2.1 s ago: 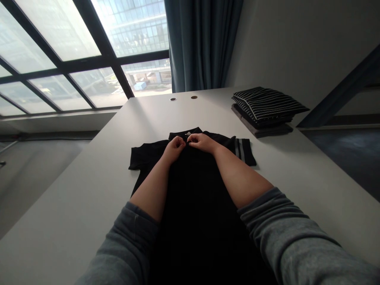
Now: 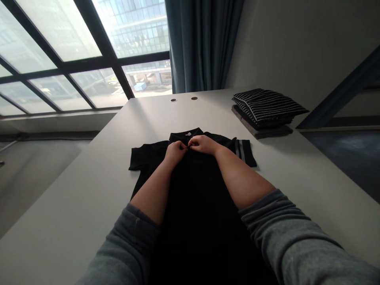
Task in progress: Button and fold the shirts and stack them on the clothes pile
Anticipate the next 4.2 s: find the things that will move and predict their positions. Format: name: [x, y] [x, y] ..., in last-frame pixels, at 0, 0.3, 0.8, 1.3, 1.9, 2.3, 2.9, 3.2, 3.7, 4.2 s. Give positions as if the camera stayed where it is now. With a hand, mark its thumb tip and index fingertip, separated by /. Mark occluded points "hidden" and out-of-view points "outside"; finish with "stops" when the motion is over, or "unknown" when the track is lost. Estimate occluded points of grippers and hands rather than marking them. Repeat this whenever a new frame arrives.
left hand: [186, 150]/[186, 150] [185, 150]/[185, 149] [187, 151]/[186, 150] [187, 150]/[185, 150] [186, 148]/[183, 147] [186, 148]/[185, 145] [185, 147]/[184, 146] [180, 146]/[181, 142] [181, 148]/[183, 138] [181, 146]/[185, 142]
right hand: [192, 147]/[189, 147] [191, 147]/[188, 147] [192, 147]/[189, 148] [191, 147]/[189, 148] [190, 147]/[190, 146] [189, 148]/[189, 148] [189, 148]/[188, 148] [194, 140]/[189, 136] [191, 143]/[187, 133] [192, 139]/[189, 138]

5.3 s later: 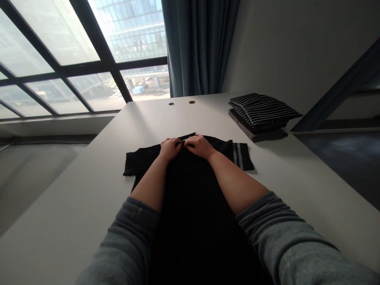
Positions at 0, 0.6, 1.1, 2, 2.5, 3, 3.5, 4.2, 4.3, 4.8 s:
right hand: [187, 147]/[184, 147] [187, 145]/[184, 145] [186, 145]/[182, 144] [187, 146]/[184, 144] [189, 148]/[186, 147] [189, 147]/[187, 148] [188, 145]/[188, 148] [192, 146]/[188, 144] [194, 144]/[189, 142] [196, 143]/[193, 143]

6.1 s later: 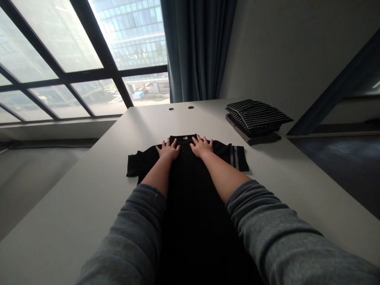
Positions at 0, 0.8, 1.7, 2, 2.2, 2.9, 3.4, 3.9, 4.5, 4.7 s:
left hand: [181, 145]/[176, 139] [180, 144]/[175, 138] [151, 155]/[150, 148] [140, 155]/[136, 151] [131, 159]/[130, 157] [144, 160]/[145, 154] [153, 166]/[149, 157] [152, 166]/[149, 158] [140, 165]/[141, 158] [138, 165]/[137, 158]

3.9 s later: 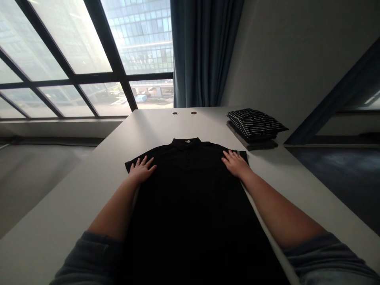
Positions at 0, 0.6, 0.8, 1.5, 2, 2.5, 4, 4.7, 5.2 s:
left hand: [156, 166]/[153, 158] [144, 165]/[145, 158] [142, 164]/[141, 158] [133, 179]/[131, 171] [136, 186]/[134, 176] [144, 213]/[148, 196] [125, 280]/[134, 250] [172, 179]/[170, 170] [180, 163]/[175, 155]
right hand: [223, 159]/[224, 152] [231, 160]/[232, 152] [230, 160]/[233, 152] [237, 172]/[241, 162] [240, 179]/[242, 169] [239, 205]/[233, 187] outside/[264, 269] [215, 176]/[214, 166] [204, 162]/[206, 154]

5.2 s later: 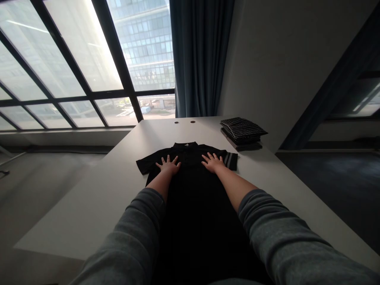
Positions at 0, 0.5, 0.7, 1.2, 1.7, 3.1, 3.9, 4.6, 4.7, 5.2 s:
black polo shirt: [190, 194] [191, 189] [190, 187] [190, 187] [190, 187] [188, 186] stops
left hand: [181, 162]/[176, 156] [181, 158]/[176, 153] [181, 157]/[176, 152] [181, 157]/[176, 152] [181, 156]/[175, 151] [145, 162]/[145, 157] [141, 176]/[140, 171] [146, 191]/[146, 183] [146, 195]/[146, 185] [146, 196]/[146, 186]

